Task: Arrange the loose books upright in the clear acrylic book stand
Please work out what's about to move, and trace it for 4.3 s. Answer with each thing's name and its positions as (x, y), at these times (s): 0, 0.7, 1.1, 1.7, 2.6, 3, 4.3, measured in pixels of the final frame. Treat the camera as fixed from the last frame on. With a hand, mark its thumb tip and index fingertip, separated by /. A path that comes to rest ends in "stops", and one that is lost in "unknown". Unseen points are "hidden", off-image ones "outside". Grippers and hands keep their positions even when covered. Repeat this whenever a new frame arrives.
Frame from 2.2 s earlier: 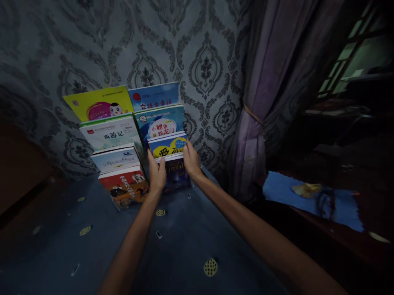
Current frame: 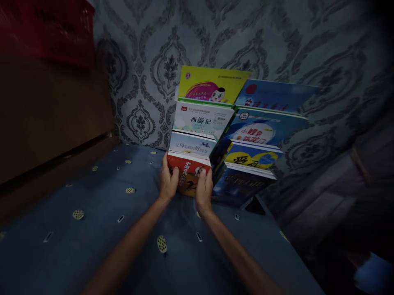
left hand: (176, 166)/(169, 149) (177, 162)/(167, 145) (178, 161)/(170, 145) (174, 143)/(168, 132) (168, 158)/(171, 151) (165, 171)/(170, 160) (172, 162)/(169, 155)
right hand: (204, 169)/(202, 162) (209, 160)/(208, 154) (206, 157)/(202, 152) (208, 152)/(205, 146) (207, 167)/(203, 158) (201, 182)/(200, 175) (202, 176)/(207, 162)

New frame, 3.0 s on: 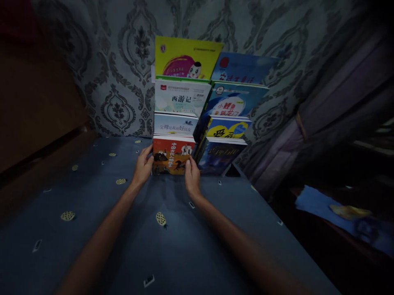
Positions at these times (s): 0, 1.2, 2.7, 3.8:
black smartphone: (232, 171) (232, 171) (236, 165) (295, 165)
red and orange book: (172, 157) (174, 156) (195, 157) (195, 157)
left hand: (154, 156)/(157, 144) (160, 146)/(155, 139) (222, 209)/(231, 206) (216, 152)/(206, 137)
right hand: (188, 160)/(186, 154) (189, 153)/(192, 140) (228, 173)/(239, 163) (259, 141)/(240, 134)

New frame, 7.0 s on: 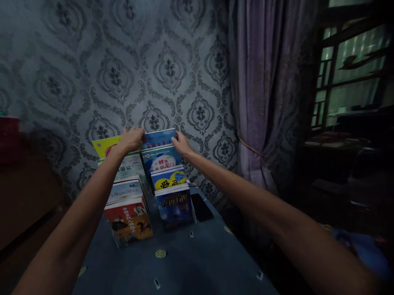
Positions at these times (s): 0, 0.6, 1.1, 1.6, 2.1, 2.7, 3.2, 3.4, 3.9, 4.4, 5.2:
left hand: (139, 138)/(144, 138) (140, 138)/(144, 137) (109, 136)/(110, 129) (100, 164)/(106, 163) (100, 172)/(106, 169) (103, 189)/(112, 183) unknown
right hand: (172, 137)/(171, 131) (169, 137)/(170, 135) (173, 142)/(173, 129) (137, 185)/(133, 170) (134, 191)/(136, 175) (129, 197)/(137, 182) (135, 214)/(143, 199) (134, 215)/(144, 198) (133, 205)/(142, 191) (136, 202)/(142, 190) (145, 263)/(142, 245)

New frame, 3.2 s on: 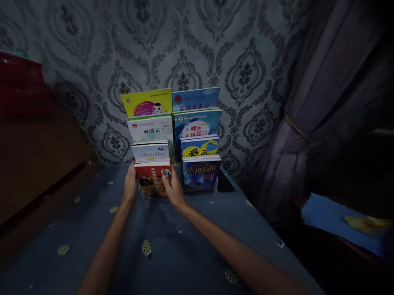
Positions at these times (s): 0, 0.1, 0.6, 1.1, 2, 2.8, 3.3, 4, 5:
right hand: (163, 176)/(169, 164) (161, 176)/(169, 163) (161, 168)/(168, 156) (163, 166)/(168, 156) (170, 215)/(167, 201) (164, 191)/(168, 174) (164, 179)/(169, 164) (158, 171)/(167, 157) (186, 156)/(187, 140)

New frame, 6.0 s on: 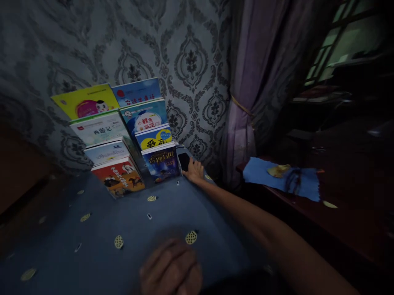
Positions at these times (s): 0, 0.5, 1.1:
black smartphone: (185, 162) (185, 163) (194, 191)
left hand: (183, 271)/(201, 268) (144, 236)/(153, 230) (136, 226)/(143, 225)
right hand: (182, 170)/(190, 157) (182, 169)/(192, 158) (195, 201)/(201, 181)

